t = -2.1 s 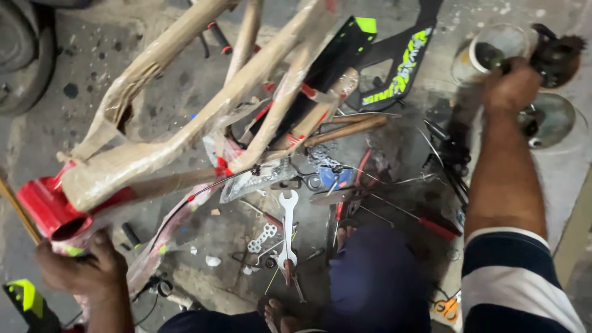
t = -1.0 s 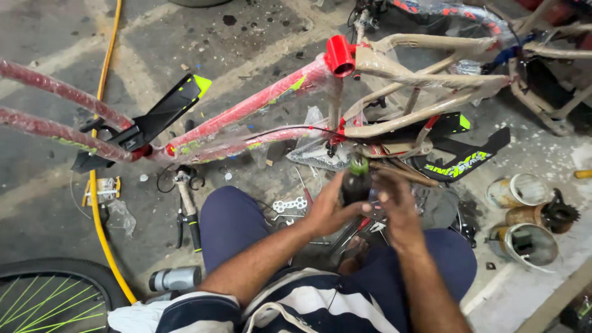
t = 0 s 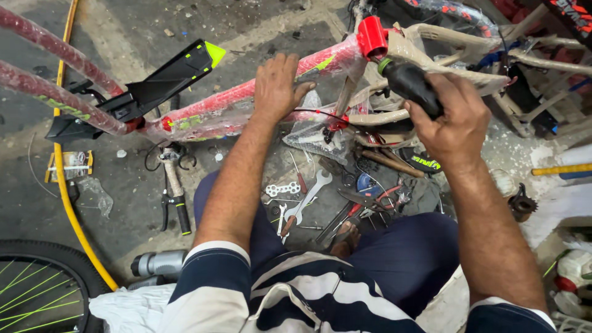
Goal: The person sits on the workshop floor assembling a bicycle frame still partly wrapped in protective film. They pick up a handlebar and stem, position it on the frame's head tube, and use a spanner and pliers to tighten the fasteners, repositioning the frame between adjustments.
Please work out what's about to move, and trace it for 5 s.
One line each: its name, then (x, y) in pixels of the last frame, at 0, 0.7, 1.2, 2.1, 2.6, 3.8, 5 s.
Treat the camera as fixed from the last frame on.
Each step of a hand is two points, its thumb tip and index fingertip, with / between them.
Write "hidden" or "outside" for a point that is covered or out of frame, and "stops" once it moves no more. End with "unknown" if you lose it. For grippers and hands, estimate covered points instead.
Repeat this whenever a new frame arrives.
dark oil bottle with green cap: (410, 83) (420, 90) (347, 139) outside outside outside (366, 171)
left hand: (313, 86)/(296, 59) (314, 85)/(298, 56) (346, 149)/(345, 136) outside outside outside (374, 195)/(377, 155)
right hand: (410, 103)/(431, 78) (415, 108)/(441, 90) (362, 154)/(362, 138) (320, 171)/(328, 149) (321, 174)/(330, 153) (321, 176)/(328, 155) (355, 189)/(367, 160)

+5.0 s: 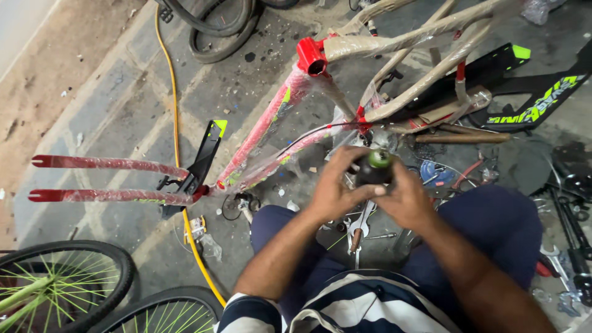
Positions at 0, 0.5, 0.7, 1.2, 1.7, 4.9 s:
dark oil bottle with green cap: (374, 170) outside outside outside stops
left hand: (379, 194)/(368, 153) (290, 118)/(255, 96) (287, 124)/(257, 101) (279, 128)/(257, 119) (288, 124)/(259, 103) (313, 117)/(285, 106)
right hand: (366, 192)/(375, 157) outside outside outside (515, 247)/(528, 245) (426, 159)/(427, 149)

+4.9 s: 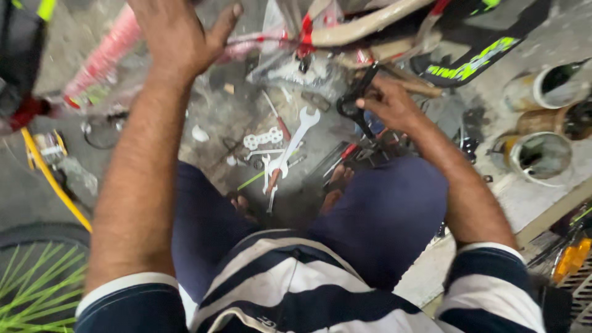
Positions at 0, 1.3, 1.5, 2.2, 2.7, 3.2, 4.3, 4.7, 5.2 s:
black two-armed bracket with centre ring: (356, 100) (266, 165) (270, 164) (276, 173) (274, 163) (263, 155) (282, 160) (289, 165) (284, 165)
left hand: (231, 13)/outside (243, 181)/(272, 166) (248, 175)/(271, 167) (250, 166)/(265, 158) (252, 143)/(258, 133) (220, 137)/(227, 127) (282, 172)/(281, 157) (283, 174)/(283, 163) (283, 171)/(283, 158)
right hand: (361, 105)/(365, 93) (283, 171)/(294, 163) (282, 170)/(293, 163) (281, 177)/(296, 170) (288, 160)/(298, 139) (331, 129)/(318, 129) (299, 159)/(289, 151) (298, 166)/(292, 156) (296, 166)/(292, 152)

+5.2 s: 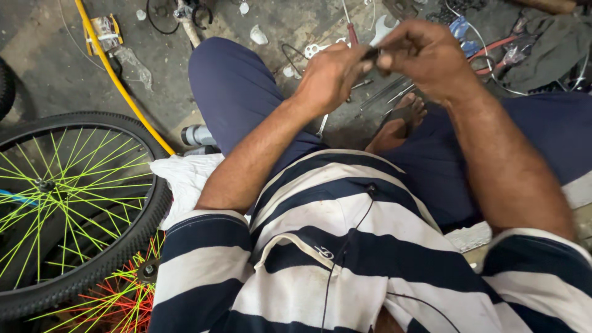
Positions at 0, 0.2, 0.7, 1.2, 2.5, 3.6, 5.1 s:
black two-armed bracket with centre ring: (368, 57) (337, 44) (320, 43) (297, 23) (286, 38) (315, 31) (320, 35)
red-handled pliers: (494, 55) (494, 55) (494, 55) (494, 55) (494, 55) (488, 105) (400, 73)
left hand: (364, 65)/(369, 48) (330, 6)/outside outside outside/(302, 4) (262, 7)/(282, 22) outside/(324, 16) (319, 17)/(328, 23)
right hand: (384, 58)/(382, 41) (423, 14)/outside (386, 49)/(394, 28) (379, 67)/(387, 36) (440, 93)/(444, 95) (549, 75)/(538, 73) (399, 107)/(413, 86)

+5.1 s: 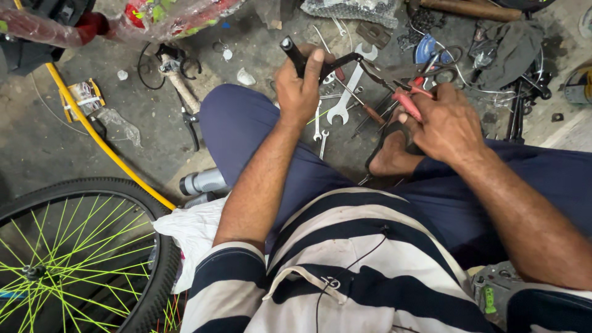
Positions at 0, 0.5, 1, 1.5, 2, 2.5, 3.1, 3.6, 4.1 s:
black two-armed bracket with centre ring: (319, 68) (320, 68) (307, 67) (301, 67) (306, 67) (324, 59) (340, 82) (339, 76) (338, 83)
red-handled pliers: (398, 91) (399, 93) (402, 93) (402, 91) (400, 85) (405, 94) (408, 64) (405, 67) (405, 72)
left hand: (318, 52)/(324, 56) (319, 51)/(326, 57) (295, 41)/(308, 50) (281, 38)/(296, 49) (291, 41)/(304, 51) (321, 48)/(331, 51) (349, 72)/(348, 75) (350, 77)/(340, 71) (347, 80)/(340, 75)
right hand: (402, 121)/(410, 100) (411, 123)/(416, 103) (409, 126)/(418, 104) (410, 126)/(423, 102) (406, 118)/(420, 100) (406, 125)/(412, 108) (435, 91)/(430, 59) (446, 82)/(434, 60) (437, 96)/(437, 79)

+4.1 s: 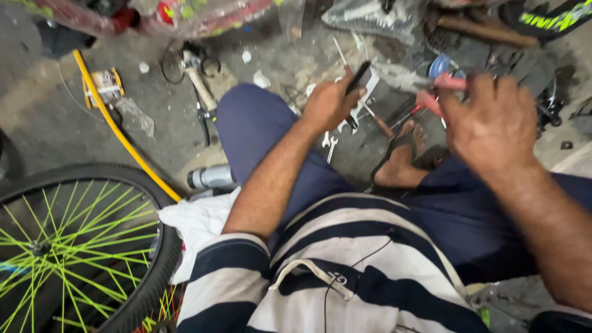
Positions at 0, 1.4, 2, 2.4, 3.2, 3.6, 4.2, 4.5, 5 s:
black two-armed bracket with centre ring: (352, 93) (287, 82) (323, 67) (361, 63) outside outside outside outside outside
red-handled pliers: (418, 87) (353, 136) stops
small dark threaded bearing cup: hidden hidden (341, 84) (369, 83) (421, 36) (425, 25) outside outside outside
left hand: (361, 90)/(355, 85) (277, 75)/(279, 75) (303, 58)/(308, 56) (316, 89)/(315, 96) outside outside outside outside outside
right hand: (447, 112)/(449, 96) (317, 125)/(316, 118) (336, 99)/(330, 80) (364, 106)/(363, 78) (415, 54)/(421, 20) (429, 33)/(434, 10) outside outside outside

